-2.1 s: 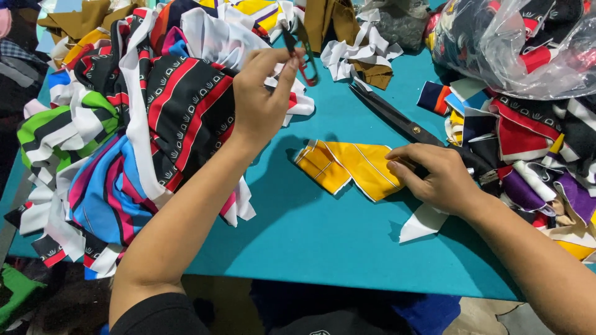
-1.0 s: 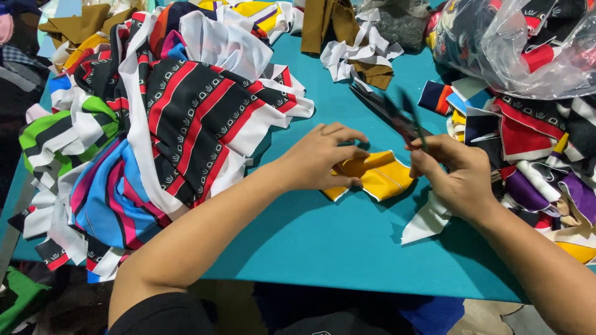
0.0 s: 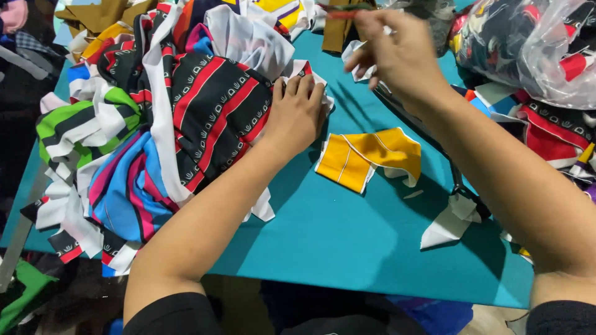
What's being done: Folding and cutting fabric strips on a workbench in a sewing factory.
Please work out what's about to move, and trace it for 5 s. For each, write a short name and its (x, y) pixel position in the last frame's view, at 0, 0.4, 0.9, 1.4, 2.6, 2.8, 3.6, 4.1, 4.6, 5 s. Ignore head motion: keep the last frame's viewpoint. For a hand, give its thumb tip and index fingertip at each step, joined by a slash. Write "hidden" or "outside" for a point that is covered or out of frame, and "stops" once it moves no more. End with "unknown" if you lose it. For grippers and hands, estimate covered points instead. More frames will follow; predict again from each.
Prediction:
small red and green thread snips: (346, 13) (309, 32) stops
yellow fabric strip with white edges: (368, 155) (368, 155) (398, 147) (419, 143) (404, 148) (401, 152) (372, 99) (376, 88) (376, 95) (379, 95)
left hand: (330, 102)/(323, 87) (339, 120)/(340, 102) (376, 149)/(374, 141) (336, 139)/(337, 132) (344, 100)/(340, 82) (350, 126)/(344, 110) (351, 63)/(353, 33) (383, 145)/(375, 118) (399, 137)/(400, 107) (406, 146)/(417, 98)
right hand: (366, 28)/(354, 46) (374, 150)/(383, 128) (439, 147)/(432, 139) (509, 146)/(508, 138) (443, 158)/(454, 137) (434, 172)/(433, 137) (422, 184)/(405, 151) (406, 189)/(395, 167) (408, 181)/(412, 137) (406, 183)/(398, 159)

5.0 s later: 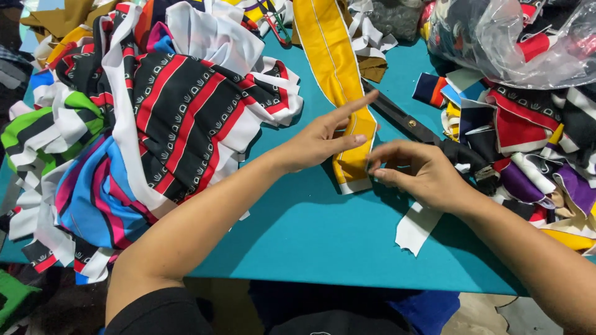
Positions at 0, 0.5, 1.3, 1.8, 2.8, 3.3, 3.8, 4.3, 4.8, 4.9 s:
yellow fabric strip with white edges: (341, 86) (344, 90) (341, 88) (348, 85) (358, 78) stops
large black scissors with cloth-wrapped handle: (412, 124) (412, 124) (412, 124) (412, 124) (431, 122) (465, 95) (443, 99) (429, 110) (429, 107) (431, 112)
left hand: (368, 135)/(377, 86) (363, 143)/(389, 126) (361, 144)/(373, 110) (367, 148)/(360, 143) (444, 169)/(433, 173) (442, 191)/(432, 166) (431, 171)/(428, 144) (412, 196)/(430, 196) (450, 179)/(461, 148) (426, 113)/(411, 98)
right hand: (375, 173)/(366, 149) (372, 170)/(363, 149) (385, 154)/(380, 140) (440, 115)/(449, 116) (427, 141)/(443, 125) (448, 115)/(459, 89) (428, 122)/(439, 99) (423, 126)/(427, 105) (440, 119)/(426, 107) (438, 123)/(423, 110)

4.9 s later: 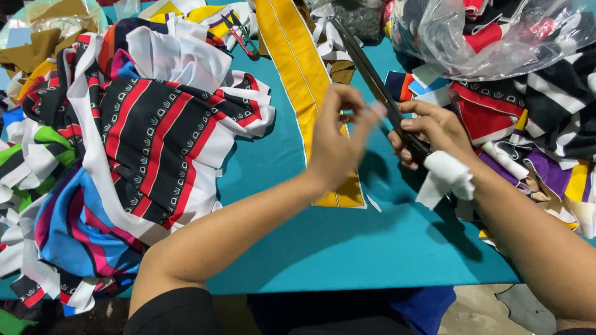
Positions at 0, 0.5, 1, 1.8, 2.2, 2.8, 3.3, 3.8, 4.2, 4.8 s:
yellow fabric strip with white edges: (308, 91) (308, 91) (308, 91) (308, 91) (308, 91) (297, 92) (290, 86) (282, 84) (282, 70) (303, 76)
large black scissors with cloth-wrapped handle: (393, 112) (346, 136) (338, 138) (335, 134) (352, 127) (360, 110) (340, 77) (345, 82) (372, 84) (385, 81)
left hand: (384, 115)/(371, 100) (330, 78)/(329, 95) (317, 77)/(323, 88) (320, 76)/(323, 90) (343, 78)/(335, 90) (327, 146)/(315, 137) (320, 156)/(295, 145) (334, 160)/(324, 164) (335, 165)/(350, 114) (306, 76)/(313, 61)
right hand: (406, 121)/(391, 109) (376, 147)/(361, 148) (387, 187)/(350, 143) (385, 186)/(342, 153) (382, 180)/(346, 165) (380, 126)/(353, 131) (367, 87)/(341, 101) (355, 111)/(337, 81) (384, 136)/(369, 101) (393, 130)/(388, 89)

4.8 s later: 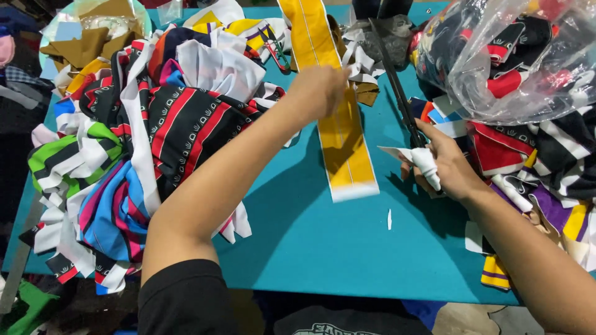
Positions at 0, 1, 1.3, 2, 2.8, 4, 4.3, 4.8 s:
yellow fabric strip with white edges: (332, 100) (322, 72) (323, 65) (328, 76) (315, 59) (314, 53) (314, 54) (321, 59)
large black scissors with cloth-wrapped handle: (406, 112) (398, 114) (396, 113) (397, 118) (386, 149) (366, 158) stops
left hand: (332, 96)/(339, 84) (341, 121)/(336, 84) (342, 111)/(350, 92) (352, 131)/(367, 124) (334, 94)/(333, 72) (341, 96)/(334, 65) (341, 96)/(332, 62) (351, 111)/(346, 72)
right hand: (408, 157)/(407, 117) (399, 159)/(400, 121) (400, 160)/(400, 121) (400, 160)/(402, 122) (413, 185)/(398, 161) (390, 200)/(368, 185) (389, 198)/(369, 191) (384, 190)/(369, 190)

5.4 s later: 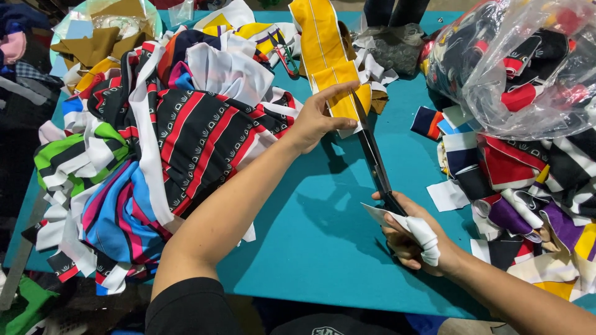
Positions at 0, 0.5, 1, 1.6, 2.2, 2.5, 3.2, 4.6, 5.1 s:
left hand: (360, 123)/(356, 81) (356, 113)/(356, 80) (364, 130)/(360, 85) (357, 117)/(357, 80) (362, 130)/(362, 83) (360, 131)/(363, 86) (357, 126)/(361, 87) (359, 131)/(363, 89) (352, 112)/(357, 84)
right hand: (382, 212)/(379, 194) (379, 216)/(381, 195) (382, 217)/(380, 196) (377, 218)/(376, 197) (379, 218)/(373, 198) (383, 217)/(374, 199) (382, 225)/(374, 201) stops

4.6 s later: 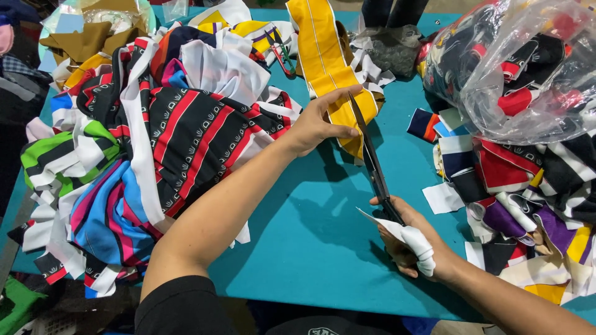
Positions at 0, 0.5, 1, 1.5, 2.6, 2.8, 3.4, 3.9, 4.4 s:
left hand: (356, 132)/(360, 90) (349, 113)/(355, 85) (355, 131)/(360, 88) (353, 128)/(358, 87) (354, 129)/(359, 89) (352, 119)/(358, 87) (356, 128)/(359, 87) stops

